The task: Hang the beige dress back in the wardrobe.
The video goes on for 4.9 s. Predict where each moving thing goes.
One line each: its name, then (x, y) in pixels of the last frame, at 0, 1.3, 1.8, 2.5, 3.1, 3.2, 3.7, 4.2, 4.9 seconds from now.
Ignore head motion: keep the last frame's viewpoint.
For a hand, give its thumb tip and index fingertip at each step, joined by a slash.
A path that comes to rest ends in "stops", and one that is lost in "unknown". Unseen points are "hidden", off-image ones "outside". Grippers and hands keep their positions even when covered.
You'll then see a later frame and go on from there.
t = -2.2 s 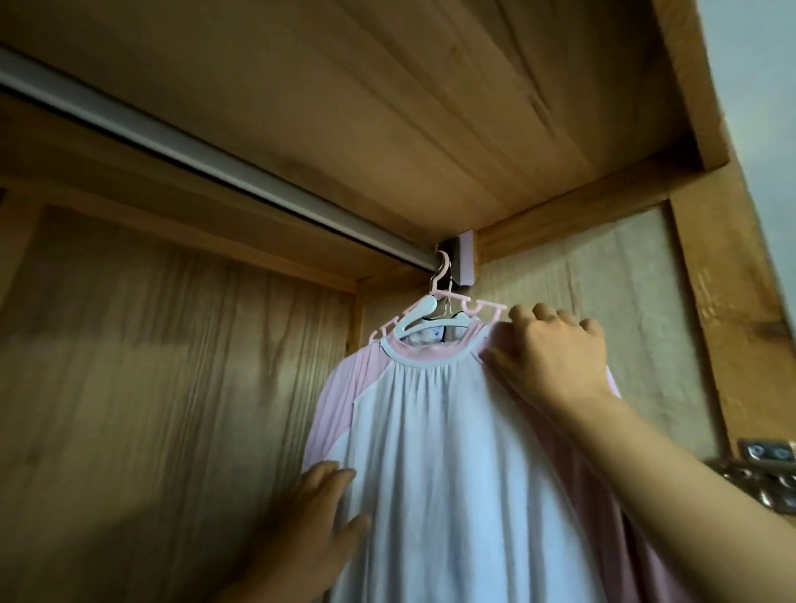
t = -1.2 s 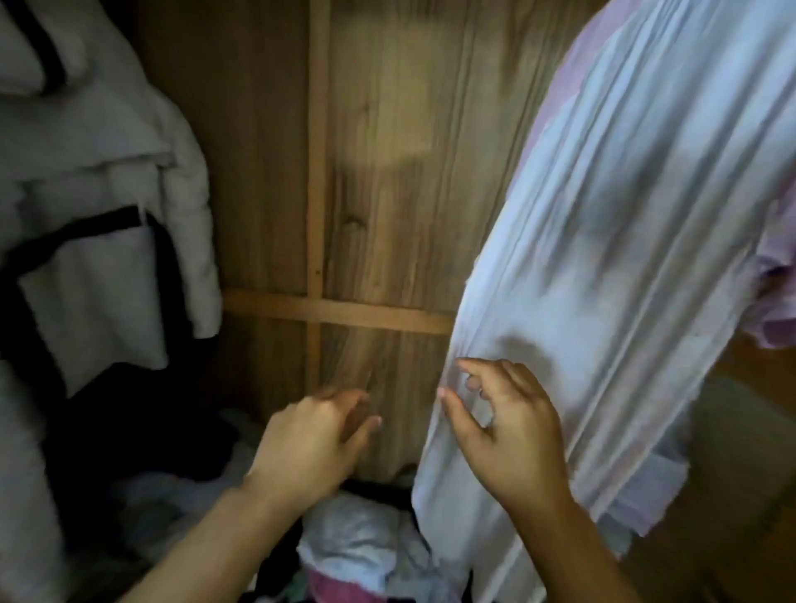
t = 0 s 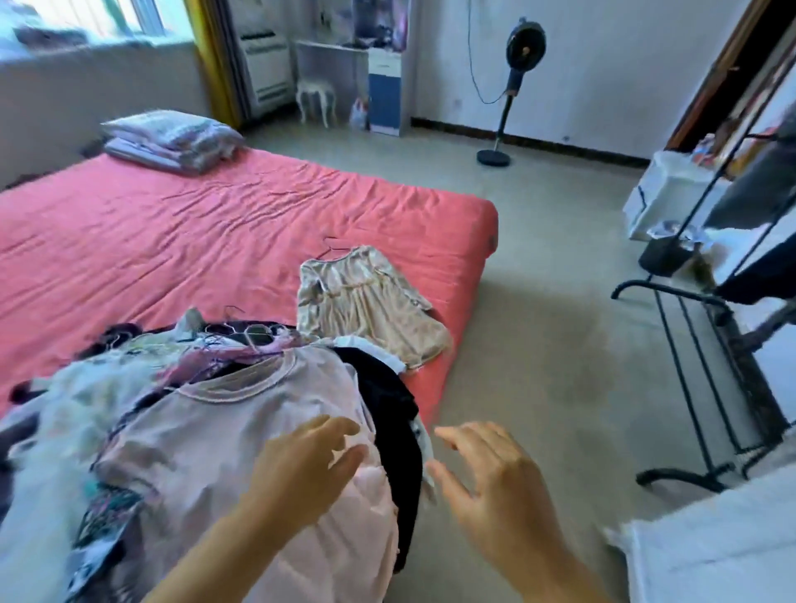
beige dress on a hanger: (369, 305) (369, 305) (369, 305) (362, 249) (403, 106) (414, 105) (466, 285) outside hidden
left hand: (369, 439)/(369, 421) (338, 272)/(334, 273) (334, 269)/(320, 273) (332, 207)/(327, 201) outside outside (489, 101)/(489, 120) outside unknown
right hand: (432, 462)/(433, 438) (358, 257)/(359, 251) (344, 262)/(348, 243) (375, 210)/(373, 195) (460, 27)/outside (480, 6)/outside (543, 125)/(568, 73) outside unknown

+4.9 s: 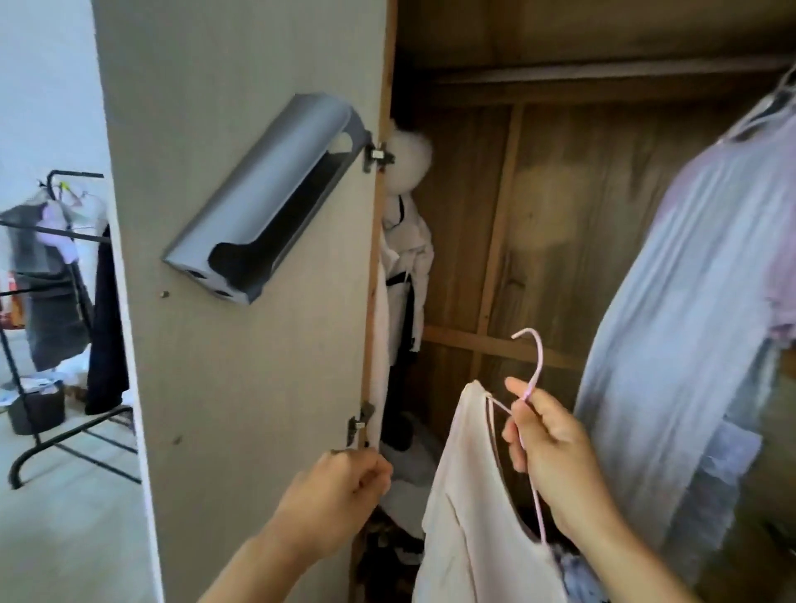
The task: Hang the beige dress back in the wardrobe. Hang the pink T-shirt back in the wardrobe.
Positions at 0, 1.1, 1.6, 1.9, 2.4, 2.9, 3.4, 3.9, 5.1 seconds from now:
beige dress on a hanger: (479, 528) (649, 227) (659, 195) (659, 169) (679, 171) (671, 229) stops
left hand: (390, 469)/(397, 477) (634, 220)/(633, 209) (677, 159)/(676, 167) (715, 116)/(714, 121) (733, 131)/(735, 138) (698, 169)/(697, 153) (622, 290)/(623, 286) (467, 426)/(457, 424) unknown
right hand: (512, 399)/(493, 381) (685, 177)/(681, 166) (731, 162)/(742, 168) (762, 111)/(764, 118) (775, 108)/(782, 107) (731, 163)/(762, 131) (646, 277)/(656, 264) (490, 405)/(487, 398) unknown

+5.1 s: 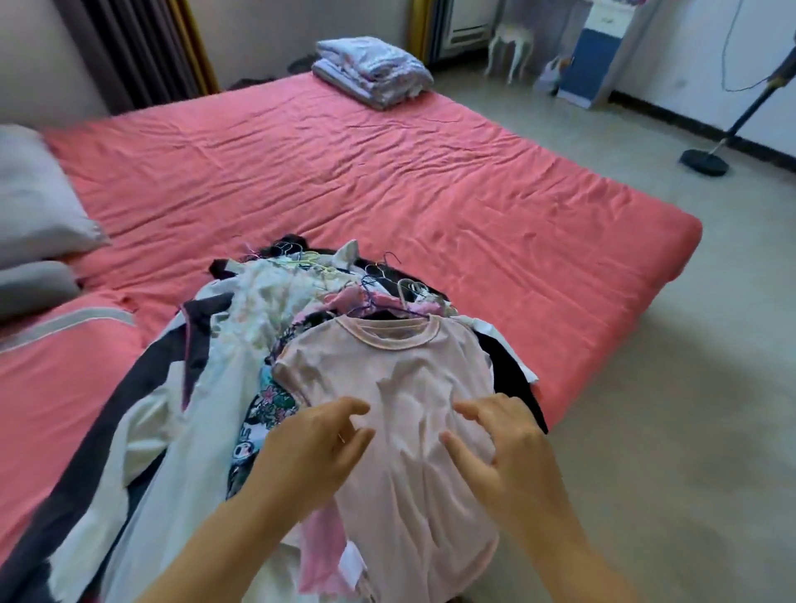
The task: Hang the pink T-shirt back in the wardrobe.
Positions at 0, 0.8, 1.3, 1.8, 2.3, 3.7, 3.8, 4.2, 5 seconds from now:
pale pink T-shirt on a purple hanger: (404, 441) (404, 441) (389, 406) (425, 392) (511, 486) hidden hidden hidden hidden
left hand: (376, 426)/(376, 403) (349, 315)/(338, 303) (352, 301)/(354, 303) (435, 284)/(432, 289) (596, 349)/(587, 343) unknown
right hand: (443, 432)/(448, 411) (420, 320)/(418, 316) (421, 304)/(419, 304) (465, 272)/(461, 267) outside unknown

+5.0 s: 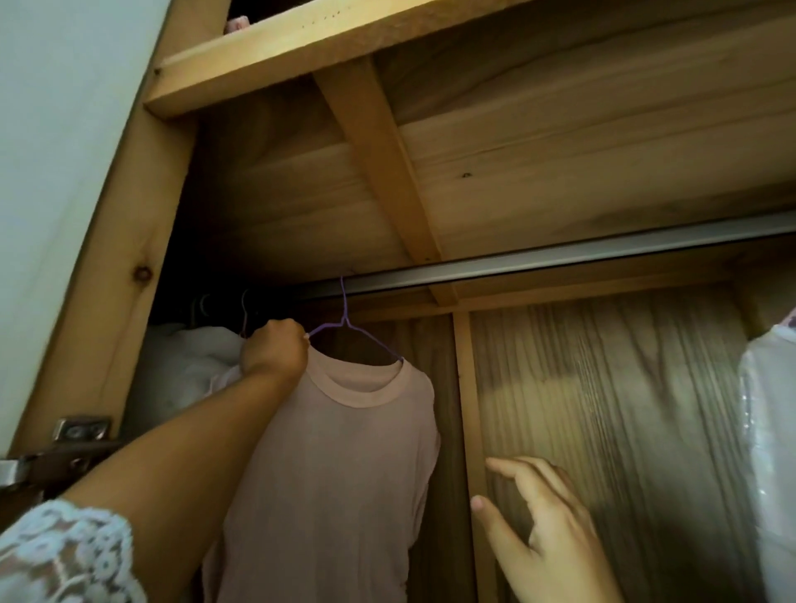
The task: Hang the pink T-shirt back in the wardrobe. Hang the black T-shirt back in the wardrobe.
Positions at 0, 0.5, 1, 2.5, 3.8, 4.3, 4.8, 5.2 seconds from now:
pale pink T-shirt on a purple hanger: (330, 485) (322, 556) stops
left hand: (298, 333)/(296, 340) (338, 370)/(333, 341) unknown
right hand: (466, 486)/(472, 451) (482, 526)/(485, 472) unknown

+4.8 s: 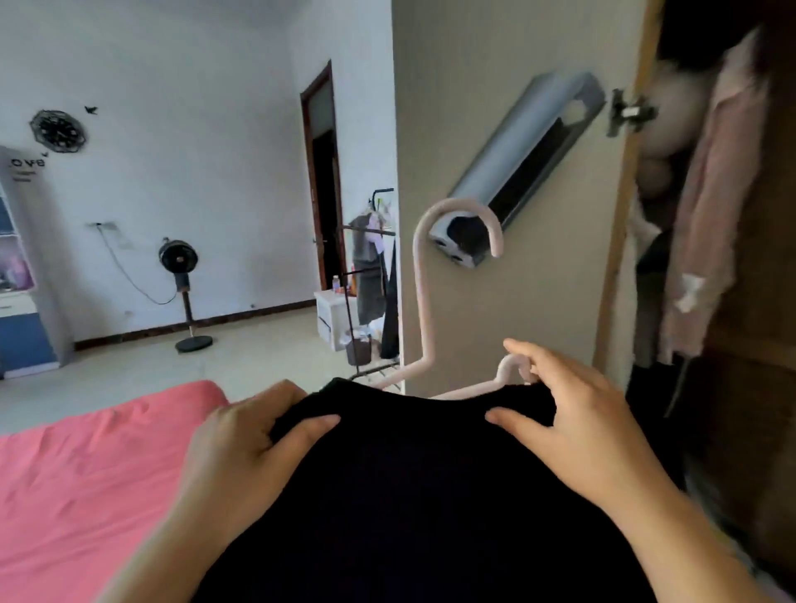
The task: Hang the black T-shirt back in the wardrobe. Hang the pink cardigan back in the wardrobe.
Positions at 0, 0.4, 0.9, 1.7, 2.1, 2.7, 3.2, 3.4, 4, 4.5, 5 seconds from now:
black T-shirt on a hanger: (423, 510) (662, 422) outside (768, 139) (731, 147) (758, 159) (747, 197) stops
left hand: (330, 421)/(317, 412) (560, 350)/(579, 302) outside (768, 7)/outside (745, 32)/(761, 4) (760, 79)/(763, 53) (710, 211)/(692, 218) (652, 285)/(637, 284) outside outside outside
right hand: (484, 417)/(496, 342) (718, 325)/(717, 298) outside outside outside outside (758, 200)/(741, 197) (679, 261)/(665, 262) (345, 573)/(335, 562) outside outside

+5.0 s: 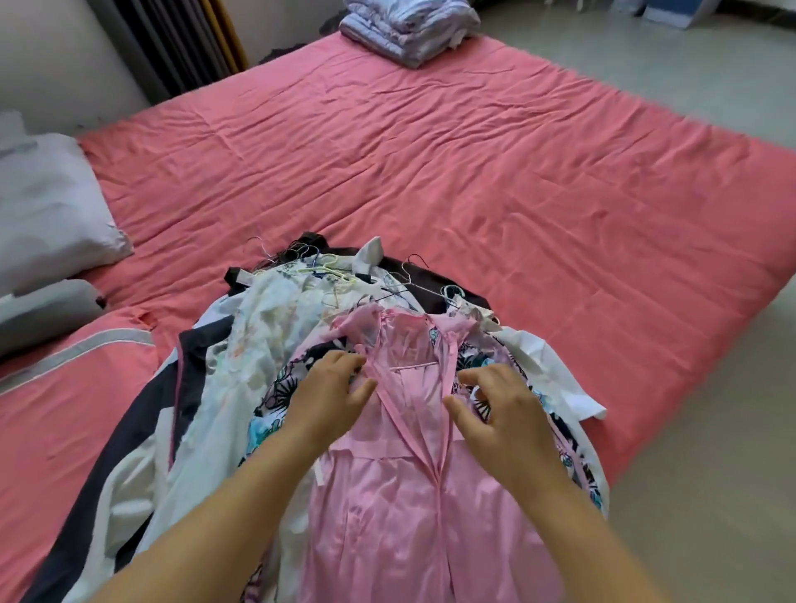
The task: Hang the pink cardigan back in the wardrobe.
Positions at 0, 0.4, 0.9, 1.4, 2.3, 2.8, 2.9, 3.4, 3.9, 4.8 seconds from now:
pink cardigan with floral sleeves on a hanger: (417, 479) (417, 479) (426, 436) (431, 595) hidden hidden hidden hidden hidden hidden
left hand: (373, 374)/(366, 351) (352, 341)/(344, 329) (382, 333)/(368, 347) (383, 577)/(401, 528) unknown
right hand: (444, 397)/(454, 379) (473, 373)/(475, 367) (459, 348)/(462, 336) (473, 469)/(494, 482) unknown

